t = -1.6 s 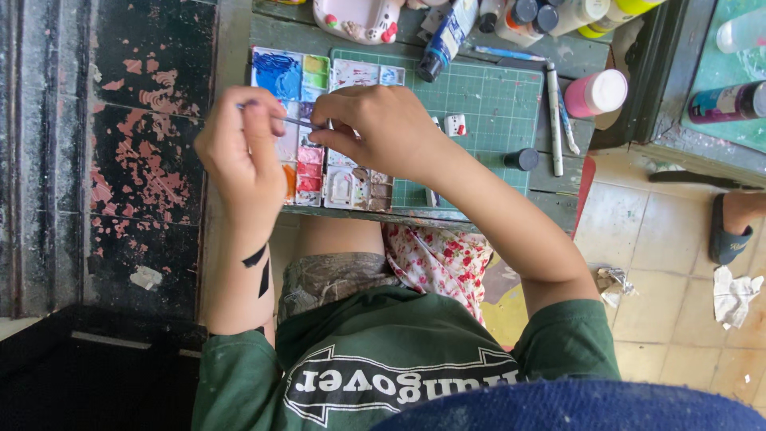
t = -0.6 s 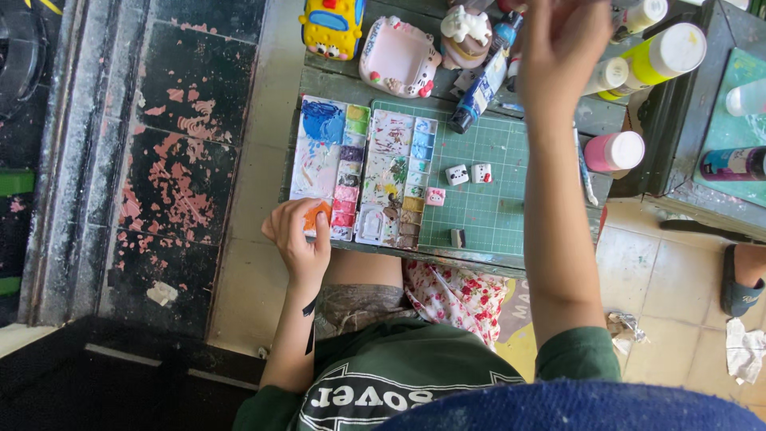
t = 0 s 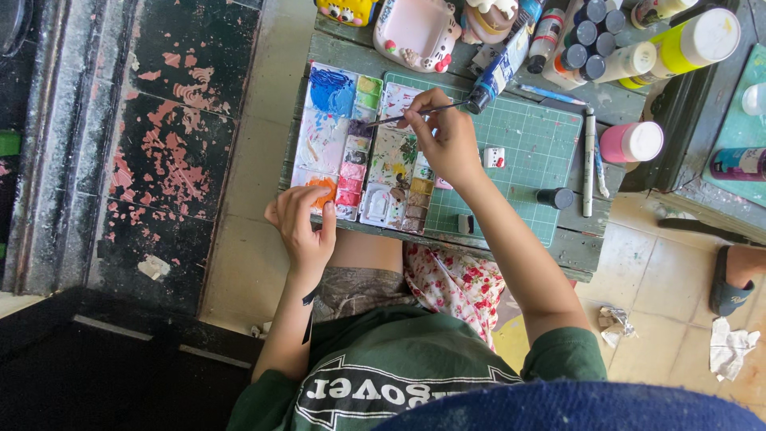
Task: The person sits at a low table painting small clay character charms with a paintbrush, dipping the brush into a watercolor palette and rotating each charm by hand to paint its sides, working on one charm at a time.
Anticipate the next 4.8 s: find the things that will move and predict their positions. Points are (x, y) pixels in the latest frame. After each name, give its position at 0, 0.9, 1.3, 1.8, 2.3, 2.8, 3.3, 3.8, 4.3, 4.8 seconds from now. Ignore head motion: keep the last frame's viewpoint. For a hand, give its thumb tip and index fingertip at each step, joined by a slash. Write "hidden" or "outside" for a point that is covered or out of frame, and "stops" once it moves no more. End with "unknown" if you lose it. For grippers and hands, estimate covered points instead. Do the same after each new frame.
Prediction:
thin blue paintbrush: (416, 114) (515, 276) (497, 276) (492, 278) (492, 287) (498, 294) (507, 268) (503, 274) (520, 280) (514, 274)
purple clay character charm: (467, 224) (467, 224) (463, 237) (464, 236) (462, 237) (462, 237) (463, 238) (461, 240) (473, 240) (465, 234)
left hand: (333, 195)/(327, 185) (445, 245)/(440, 222) (451, 244)/(447, 223) (455, 244)/(446, 224) (450, 245)/(443, 226) (451, 245)/(443, 226) (453, 253)/(437, 233) (454, 254)/(435, 237) (457, 254)/(447, 236) (447, 241)/(439, 227)
right hand: (406, 116)/(413, 115) (518, 270)/(513, 267) (490, 271)/(493, 267) (485, 275)/(487, 270) (488, 284)/(487, 281) (495, 289)/(492, 289) (517, 262)/(504, 263) (518, 272)/(506, 271) (529, 280)/(520, 275) (522, 272)/(512, 268)

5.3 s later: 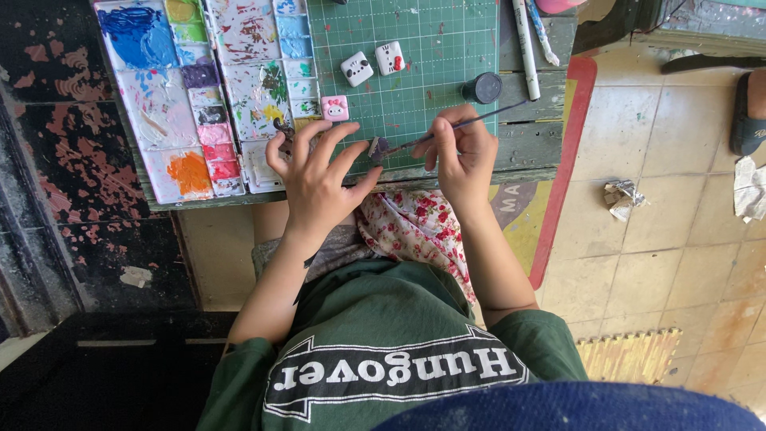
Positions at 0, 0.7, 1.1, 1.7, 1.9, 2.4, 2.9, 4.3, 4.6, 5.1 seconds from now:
thin blue paintbrush: (452, 127) (449, 103) (459, 101) (455, 113) (458, 106) (455, 125) (456, 124) (467, 175) stops
purple clay character charm: (378, 150) (376, 148) (378, 149) (378, 149) (377, 150) (379, 151) (377, 151) (373, 181) stops
left hand: (378, 167)/(359, 150) (374, 158)/(361, 151) (375, 157)/(362, 150) (375, 158)/(363, 150) (375, 158)/(362, 152) (383, 165)/(360, 158) (375, 159)/(360, 154) (365, 189)/(361, 180) stops
right hand: (441, 119)/(436, 127) (441, 92)/(435, 103) (457, 88)/(447, 99) (447, 102)/(438, 114) (460, 93)/(451, 104) (466, 110)/(454, 118) (475, 108)/(461, 115) (475, 169)/(466, 166) stops

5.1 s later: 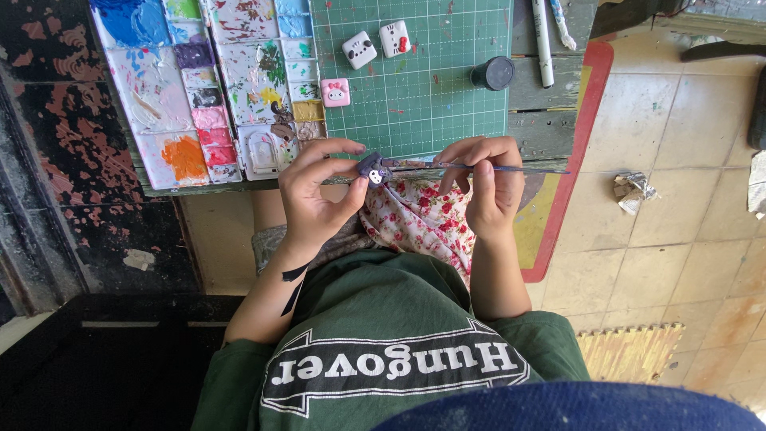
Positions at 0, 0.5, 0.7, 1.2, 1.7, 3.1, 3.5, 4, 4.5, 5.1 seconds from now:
thin blue paintbrush: (473, 166) (479, 164) (477, 166) (482, 172) (470, 192) (466, 141) (470, 139) (472, 139) (432, 180) (428, 177)
purple clay character charm: (373, 170) (375, 171) (375, 170) (375, 162) (377, 162) (376, 143) (368, 132) (365, 130) (367, 132) (372, 130)
left hand: (364, 176)/(363, 167) (363, 173)/(366, 168) (364, 173)/(367, 168) (362, 168)/(368, 162) (365, 168)/(369, 162) (368, 156)/(363, 140) (366, 142)/(353, 135) (359, 136)/(343, 128) (347, 153)/(341, 115) (355, 147)/(370, 116)
right hand: (485, 160)/(475, 158) (493, 156)/(483, 154) (490, 159)/(481, 158) (504, 166)/(493, 162) (470, 186)/(462, 184) (468, 135)/(463, 133) (474, 133)/(468, 131) (476, 134)/(471, 132) (415, 175)/(428, 171) (410, 171)/(424, 171)

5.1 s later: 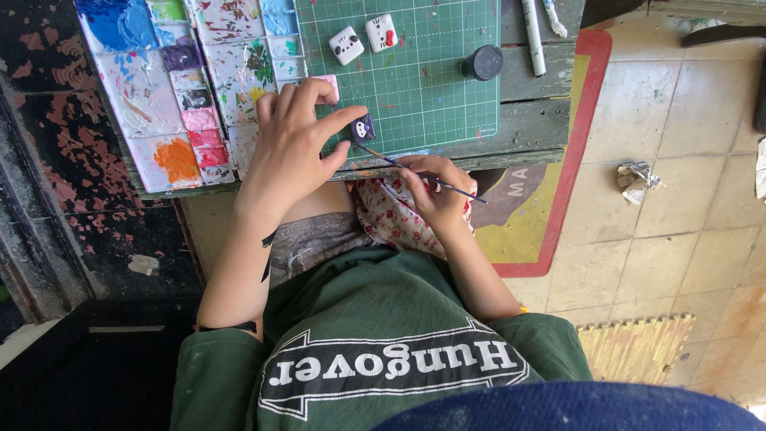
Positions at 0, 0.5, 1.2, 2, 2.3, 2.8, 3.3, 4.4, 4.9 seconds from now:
thin blue paintbrush: (421, 174) (428, 170) (431, 157) (423, 162) (417, 179) (427, 176) (425, 172) (433, 162) (432, 162)
left hand: (346, 145)/(359, 114) (347, 151)/(350, 107) (352, 148)/(338, 109) (349, 148)/(337, 117) (349, 149)/(337, 119) (348, 149)/(337, 119) (350, 145)/(337, 118) (356, 146)/(336, 122) (356, 152)/(337, 125)
right hand: (403, 168)/(417, 167) (412, 167)/(425, 163) (424, 150)/(428, 149) (420, 157)/(421, 155) (411, 173)/(412, 172) (420, 166)/(420, 166) (417, 167)/(416, 166) (428, 156)/(425, 156) (425, 154)/(423, 154)

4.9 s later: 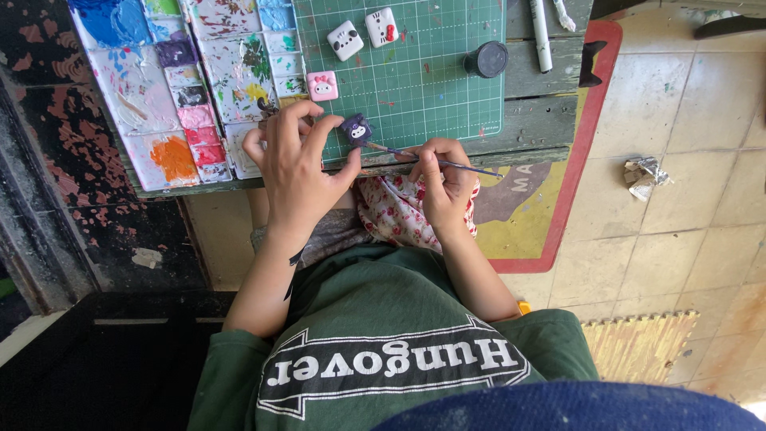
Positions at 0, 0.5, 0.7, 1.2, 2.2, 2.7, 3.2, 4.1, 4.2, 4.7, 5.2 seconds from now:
thin blue paintbrush: (432, 160) (432, 160) (433, 161) (433, 161) (456, 207) (462, 204) (455, 215) (467, 182) (469, 184) (467, 211) (469, 211)
purple clay character charm: (356, 131) (356, 129) (357, 132) (356, 131) (368, 159) (367, 165) (364, 166) (367, 176) (368, 175) (363, 172) (370, 175)
left hand: (355, 151)/(336, 124) (355, 147)/(336, 124) (355, 147)/(337, 126) (354, 149)/(336, 127) (366, 179)/(357, 148) (366, 183)/(360, 147) (362, 181)/(352, 143) (362, 182)/(350, 158) (363, 182)/(351, 156) (361, 180)/(346, 151) (366, 183)/(354, 157)
right hand: (426, 153)/(423, 152) (427, 150)/(422, 150) (429, 151)/(425, 151) (432, 154)/(429, 152) (454, 199)/(455, 197) (457, 198)/(454, 195) (451, 209)/(446, 204) (478, 178)/(470, 174) (477, 178)/(469, 174) (469, 206)/(460, 200) (466, 209)/(455, 197)

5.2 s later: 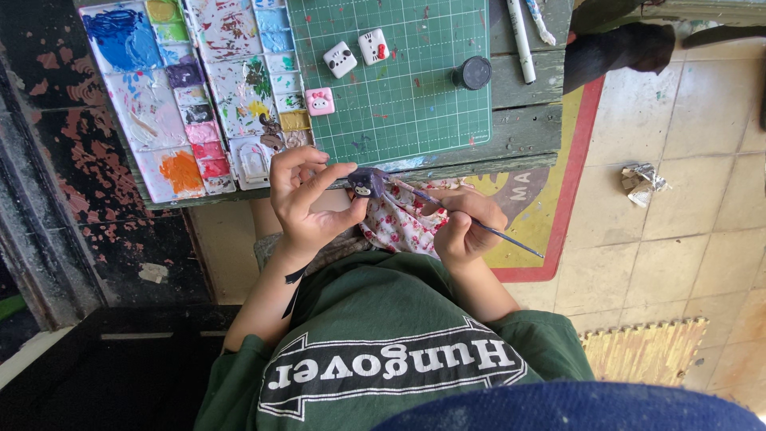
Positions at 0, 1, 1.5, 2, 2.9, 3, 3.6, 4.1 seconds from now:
thin blue paintbrush: (461, 215) (457, 219) (453, 221) (452, 234) (452, 226) (453, 229) (469, 204) (459, 178)
purple clay character charm: (366, 183) (367, 189) (366, 187) (360, 184) (355, 184) (355, 184) (353, 175) (367, 184)
left hand: (362, 192)/(350, 166) (363, 198)/(351, 172) (363, 196)/(350, 170) (360, 194)/(343, 166) (357, 197)/(340, 165) (356, 197)/(339, 165) (350, 189)/(338, 173) (350, 187)/(356, 184)
right hand: (457, 213)/(447, 202) (461, 219)/(455, 209) (453, 217)/(446, 210) (449, 229)/(443, 224) (449, 219)/(440, 214) (450, 223)/(441, 218) (477, 200)/(462, 195) (457, 172)/(451, 171)

